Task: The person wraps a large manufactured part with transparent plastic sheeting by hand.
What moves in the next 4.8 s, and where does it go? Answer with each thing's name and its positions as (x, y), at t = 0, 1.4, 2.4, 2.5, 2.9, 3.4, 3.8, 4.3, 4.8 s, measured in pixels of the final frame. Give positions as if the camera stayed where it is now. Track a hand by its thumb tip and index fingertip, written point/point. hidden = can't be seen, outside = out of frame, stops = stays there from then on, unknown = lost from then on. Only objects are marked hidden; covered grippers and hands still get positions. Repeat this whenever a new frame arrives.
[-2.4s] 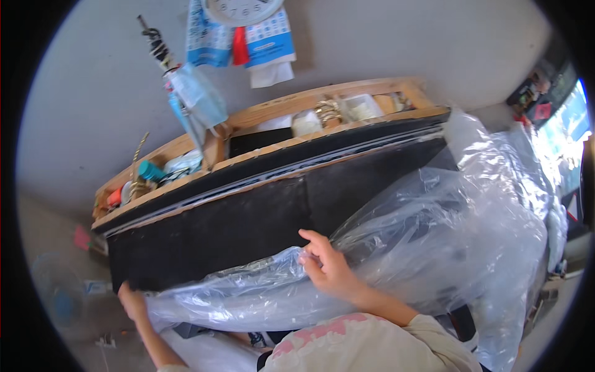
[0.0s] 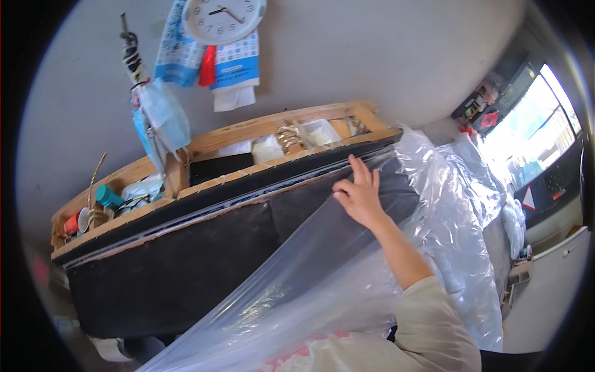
transparent plastic sheet: (297, 293) (259, 277) (335, 275) (331, 274) (306, 274) (287, 286) (214, 320) (267, 288) (305, 279)
left hand: (93, 358)/(95, 356) (54, 290)/(48, 282) (244, 269)/(253, 267) (180, 280)/(191, 278) (83, 310)/(85, 306) (85, 300)/(86, 302) (88, 303)/(92, 304) (92, 293)/(91, 292) (88, 287)/(91, 292)
right hand: (341, 193)/(341, 178) (390, 183)/(391, 172) (385, 222)/(392, 201) (389, 233)/(389, 216) (373, 267)/(374, 251) (403, 204)/(413, 192) (238, 355)/(248, 343) (328, 343)/(317, 332) (356, 318)/(359, 310)

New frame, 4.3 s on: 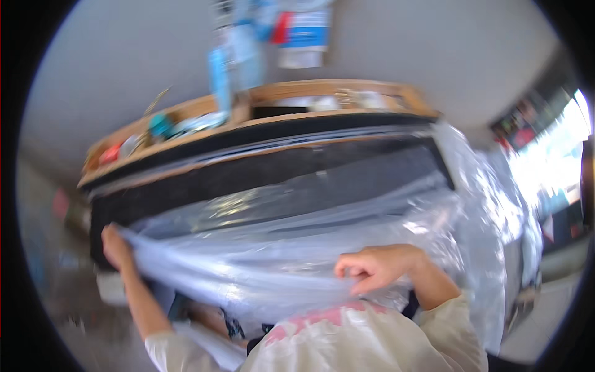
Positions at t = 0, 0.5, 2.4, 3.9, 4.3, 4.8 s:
transparent plastic sheet: (293, 246) (336, 234) (336, 225) (316, 204) (307, 245) (368, 263)
left hand: (111, 228)/(109, 227) (109, 219)/(110, 226) (92, 285)/(91, 284) (112, 225)/(104, 205) (122, 269)/(115, 254) (353, 211)/(350, 204)
right hand: (356, 289)/(346, 277) (384, 272)/(388, 262) (418, 147)/(419, 146) (426, 143)/(427, 137) (361, 196)/(364, 195) (376, 224)/(367, 231)

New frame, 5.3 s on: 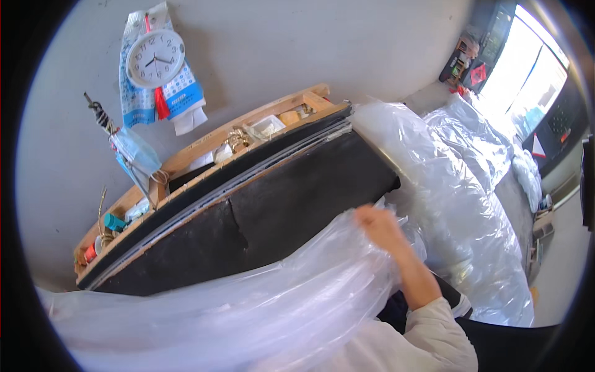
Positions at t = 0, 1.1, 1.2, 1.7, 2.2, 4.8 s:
transparent plastic sheet: (251, 316) (251, 288) (251, 281) (193, 306) (202, 295) (201, 301)
left hand: (42, 251)/(34, 240) (112, 299)/(115, 304) (111, 298)/(116, 302) (111, 293)/(118, 298) (111, 295)/(119, 302) (93, 323)/(95, 325)
right hand: (370, 211)/(367, 204) (261, 202)/(259, 189) (218, 358)/(188, 343) (206, 316)/(209, 309) (176, 323)/(179, 321) (399, 132)/(400, 127)

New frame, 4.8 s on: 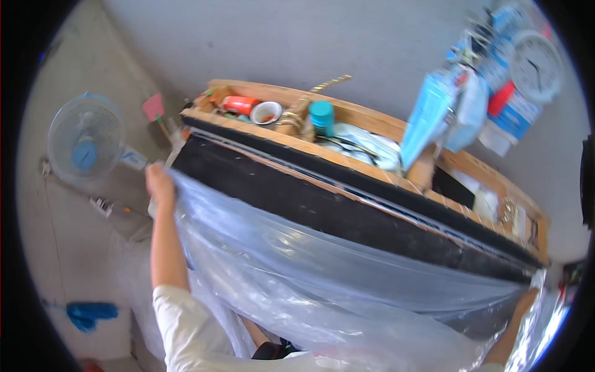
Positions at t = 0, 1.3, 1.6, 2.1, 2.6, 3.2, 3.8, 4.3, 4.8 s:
transparent plastic sheet: (321, 284) (396, 318) (342, 345) (358, 295) outside (141, 347) (94, 319) (184, 240) (182, 366)
left hand: (153, 169)/(154, 170) (132, 193)/(136, 188) (205, 253)/(210, 247) (192, 296)/(196, 294) (218, 330)/(203, 322) (125, 371)/(120, 358) (187, 331)/(172, 320) (219, 323)/(225, 325) outside
right hand: (531, 287)/(534, 284) (521, 285)/(526, 285) (480, 298)/(493, 278) unknown

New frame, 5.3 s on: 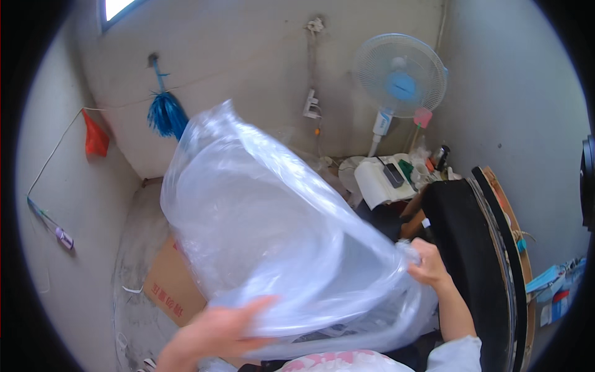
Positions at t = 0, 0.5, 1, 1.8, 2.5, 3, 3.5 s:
transparent plastic sheet: (288, 256) (255, 311) (294, 303) (243, 193) hidden hidden hidden
right hand: (406, 261)/(412, 257) (338, 245)/(328, 242) (403, 249)/(398, 252) (342, 259)/(344, 239) unknown

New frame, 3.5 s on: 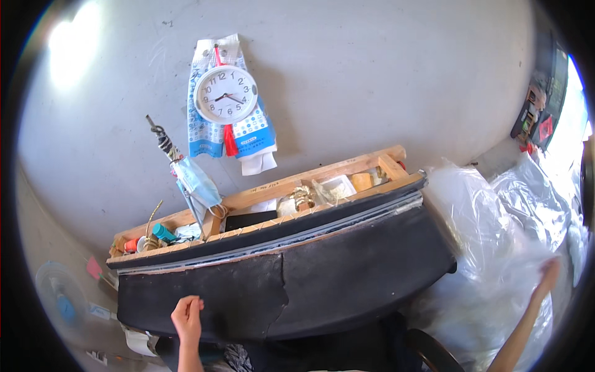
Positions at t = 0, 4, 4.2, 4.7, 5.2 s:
transparent plastic sheet: (497, 246) (527, 303) (542, 316) (496, 321) (432, 297)
left hand: (196, 301)/(198, 299) (300, 293)/(292, 268) (314, 290)/(313, 268) (292, 311)/(295, 295) (149, 285)/(148, 277)
right hand: (551, 266)/(550, 259) (534, 340)/(529, 345) (509, 317)/(507, 317) (453, 311)/(459, 306) (520, 213)/(520, 204)

